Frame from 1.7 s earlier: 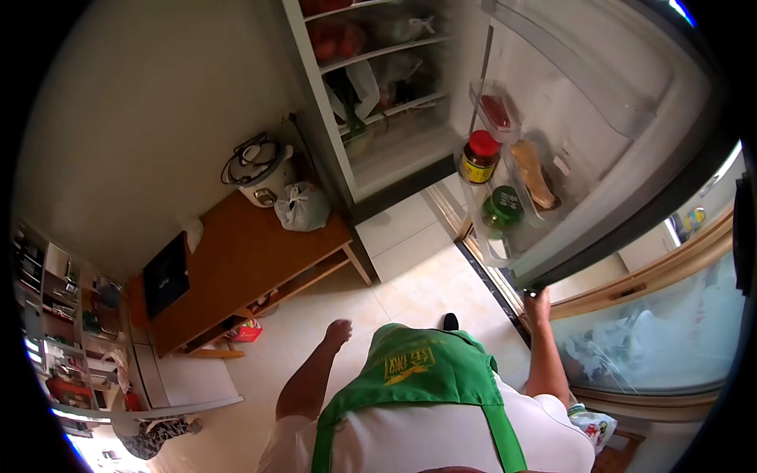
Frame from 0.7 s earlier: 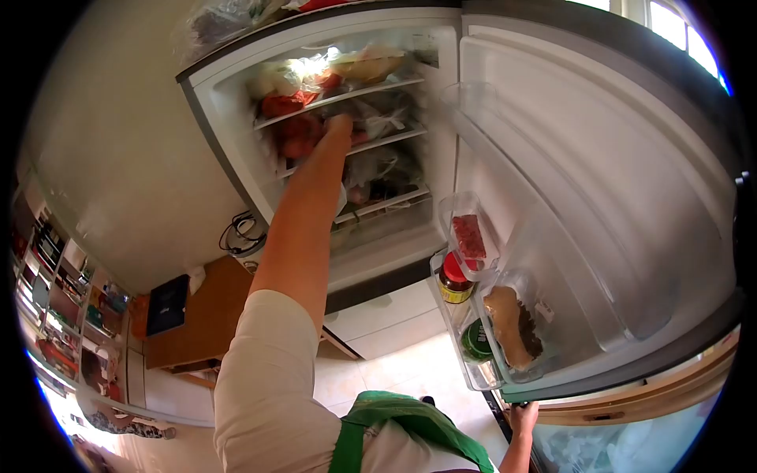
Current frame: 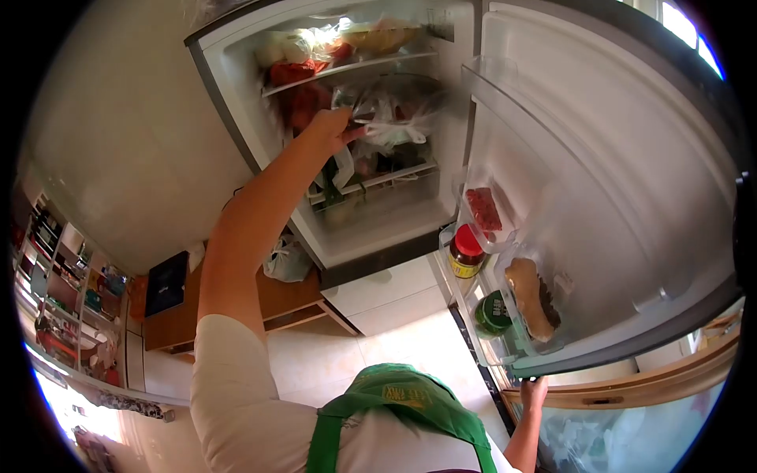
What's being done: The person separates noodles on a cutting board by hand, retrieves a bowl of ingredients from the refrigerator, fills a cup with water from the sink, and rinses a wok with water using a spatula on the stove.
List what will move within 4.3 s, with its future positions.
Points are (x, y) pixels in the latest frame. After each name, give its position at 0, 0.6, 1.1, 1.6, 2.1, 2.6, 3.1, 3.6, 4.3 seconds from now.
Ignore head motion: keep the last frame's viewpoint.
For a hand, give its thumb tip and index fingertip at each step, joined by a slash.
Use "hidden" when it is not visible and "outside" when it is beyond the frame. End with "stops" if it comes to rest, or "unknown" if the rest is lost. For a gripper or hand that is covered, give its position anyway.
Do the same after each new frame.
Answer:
refrigerator door: (597, 201) (573, 257) (417, 229) (361, 230) (350, 221) (343, 255) stops
steel bowl of tomato sauce: (396, 106) (328, 318) (248, 373) (220, 385) (222, 383) (233, 374) (246, 378) (251, 376) (281, 383)
clear plastic bag: (396, 115) (321, 320) (243, 378) (213, 390) (215, 388) (224, 384) (237, 392) (242, 393) (279, 389)
left hand: (351, 112)/(355, 111) (283, 344)/(293, 340) (230, 405)/(238, 402) (211, 420)/(216, 413) (213, 419)/(217, 413) (216, 414)/(222, 410) (227, 419)/(232, 416) (232, 421)/(236, 417) (250, 425)/(255, 421)
right hand: (528, 374)/(534, 368) (479, 402)/(482, 403) (360, 361)/(366, 358) (331, 303)/(350, 282) (313, 290)/(334, 267) (261, 414)/(263, 411) (267, 421)/(269, 422) (278, 424)/(279, 421) (327, 359)/(332, 362)

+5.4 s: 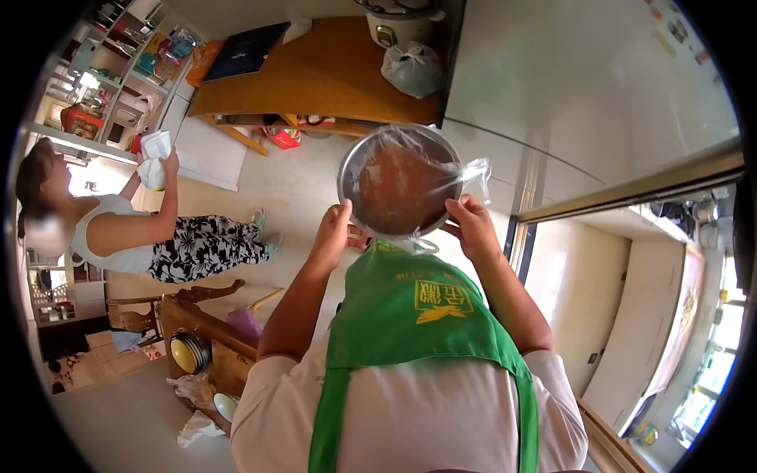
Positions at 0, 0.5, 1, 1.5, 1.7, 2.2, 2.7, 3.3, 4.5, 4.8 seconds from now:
steel bowl of tomato sauce: (400, 182) (372, 138) (359, 117) (366, 113) (363, 110) (353, 98) (343, 79) hidden hidden hidden
clear plastic bag: (412, 175) (363, 123) (344, 68) (338, 38) (338, 38) (338, 38) (338, 38) hidden hidden hidden
left hand: (345, 199)/(357, 206) (299, 105)/(307, 115) (301, 51)/(307, 53) (306, 72)/(317, 74) (300, 89)/(314, 93) (303, 170)/(317, 181) (362, 166)/(362, 167) (553, 197)/(553, 203) (683, 263)/(686, 264) (688, 262)/(687, 265)
right hand: (451, 199)/(457, 206) (405, 134)/(408, 138) (389, 102)/(389, 104) (392, 102)/(394, 105) (385, 102)/(388, 105) (376, 90)/(375, 95) (488, 209)/(482, 215) (596, 292)/(590, 290) (674, 322)/(670, 319) (680, 321)/(678, 318)

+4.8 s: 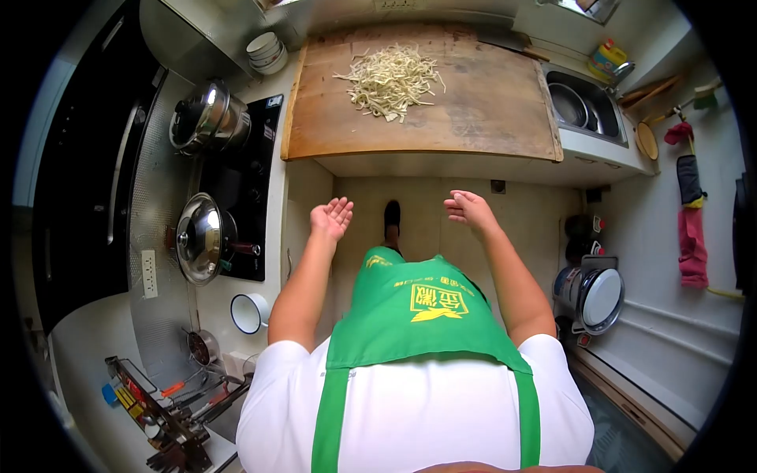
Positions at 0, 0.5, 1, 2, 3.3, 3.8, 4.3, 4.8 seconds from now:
pile of cut noodles: (392, 82) (392, 82) (389, 77) (381, 61) stops
left hand: (333, 196)/(340, 188) (372, 114)/(380, 120) (354, 123)/(363, 126) (349, 53)/(363, 55) (370, 70)/(379, 75) (363, 67)/(366, 69) (379, 78)/(389, 88) (387, 69)/(396, 75)
right hand: (458, 193)/(453, 192) (397, 120)/(399, 108) (398, 112)/(397, 110) (393, 58)/(389, 67) (387, 62)/(388, 61) (402, 66)/(403, 66) (394, 70)/(393, 70) (394, 69)/(393, 68)

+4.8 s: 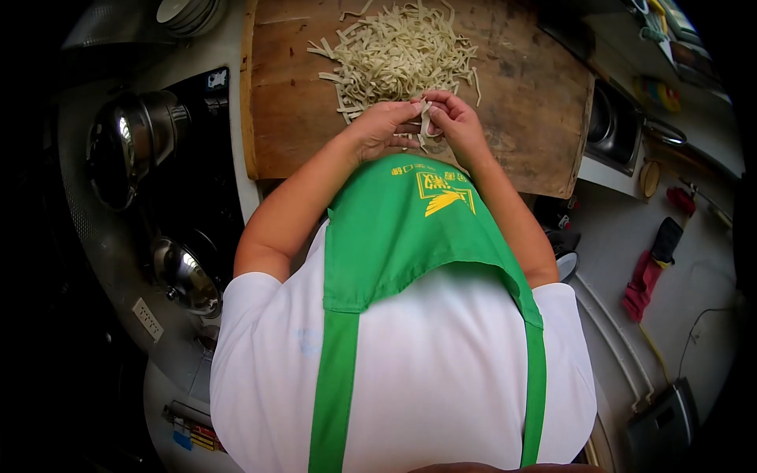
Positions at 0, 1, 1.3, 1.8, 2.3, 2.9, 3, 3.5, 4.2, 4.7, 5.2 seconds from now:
left hand: (420, 107)/(429, 113) (364, 125)/(370, 124) (396, 119)/(403, 122) (406, 114)/(410, 128) (401, 109)/(405, 114) (410, 114)/(410, 125) (409, 113)/(410, 126) (404, 101)/(399, 126) (399, 96)/(397, 121) (426, 124)/(418, 127) (373, 92)/(376, 104)
right hand: (431, 108)/(425, 96) (435, 125)/(434, 124) (406, 122)/(405, 116) (420, 105)/(411, 101) (419, 114)/(413, 102) (420, 114)/(414, 116) (421, 115)/(415, 117) (422, 128)/(416, 117) (428, 120)/(426, 108) (424, 134)/(426, 114) (437, 111)/(425, 103)

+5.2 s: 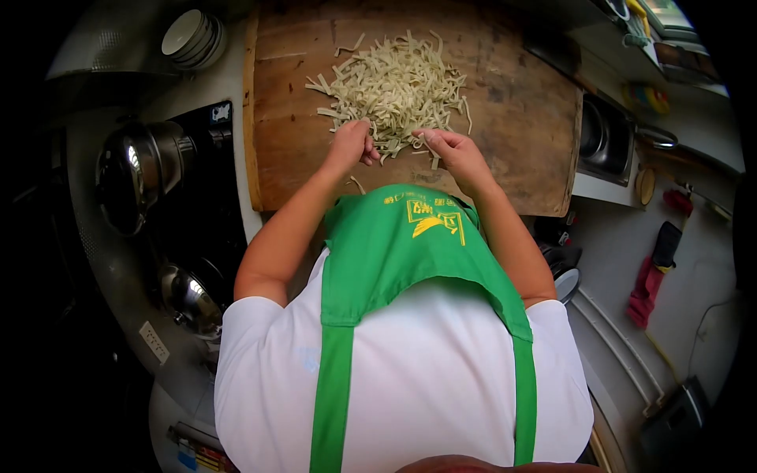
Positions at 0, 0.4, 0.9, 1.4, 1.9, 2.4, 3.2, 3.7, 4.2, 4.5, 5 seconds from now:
pile of cut noodles: (394, 95) (392, 96) (404, 94) (403, 92) (405, 72) (407, 83) (405, 64) (412, 78) (400, 102) (399, 98) (403, 87)
left hand: (367, 124)/(371, 136) (309, 93)/(306, 93) (368, 63)/(388, 73) (339, 53)/(352, 67) (364, 38)/(398, 44) (362, 42)/(379, 56) (375, 25)/(396, 32) (377, 45)/(405, 59) (332, 97)/(325, 99) (371, 79)/(382, 86) (351, 60)/(390, 67)
right hand: (427, 140)/(416, 133) (465, 91)/(470, 83) (444, 61)/(416, 67) (473, 65)/(457, 66) (445, 48)/(416, 54) (471, 64)/(469, 51) (434, 34)/(412, 36) (444, 68)/(434, 48) (469, 112)/(468, 107) (429, 90)/(410, 94) (470, 77)/(428, 83)

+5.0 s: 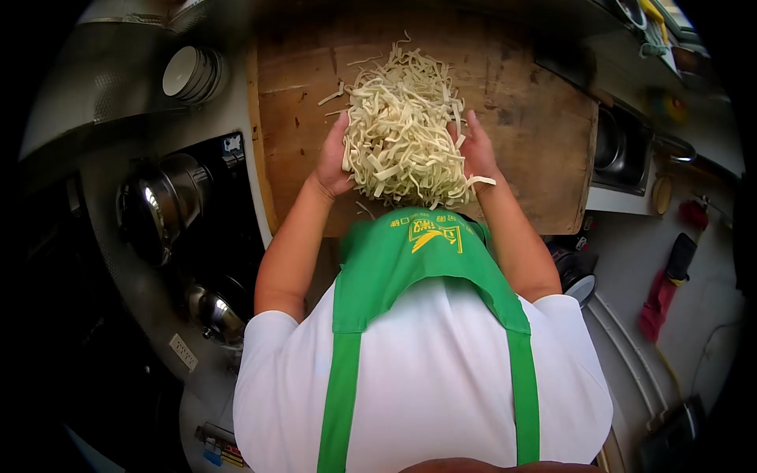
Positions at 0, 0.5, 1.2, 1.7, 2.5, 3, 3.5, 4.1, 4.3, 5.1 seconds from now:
pile of cut noodles: (405, 132) (401, 126) (401, 141) (396, 153) (382, 167) (400, 186) (415, 180) (421, 182) (405, 177) (403, 173)
left hand: (348, 111)/(389, 112) (339, 83)/(347, 91) (365, 110)/(393, 113) (342, 118)/(371, 115) (327, 175)/(341, 174) (422, 182)/(441, 187) (444, 185)/(439, 185) (440, 185)/(433, 184) (437, 185)/(432, 182) (409, 191)/(402, 187)
right hand: (474, 117)/(431, 122) (462, 73)/(454, 76) (431, 111)/(414, 95) (430, 127)/(440, 100) (419, 146)/(406, 140) (444, 191)/(428, 172) (467, 189)/(452, 168) (473, 193)/(460, 171) (459, 199)/(452, 194) (502, 145)/(494, 144)

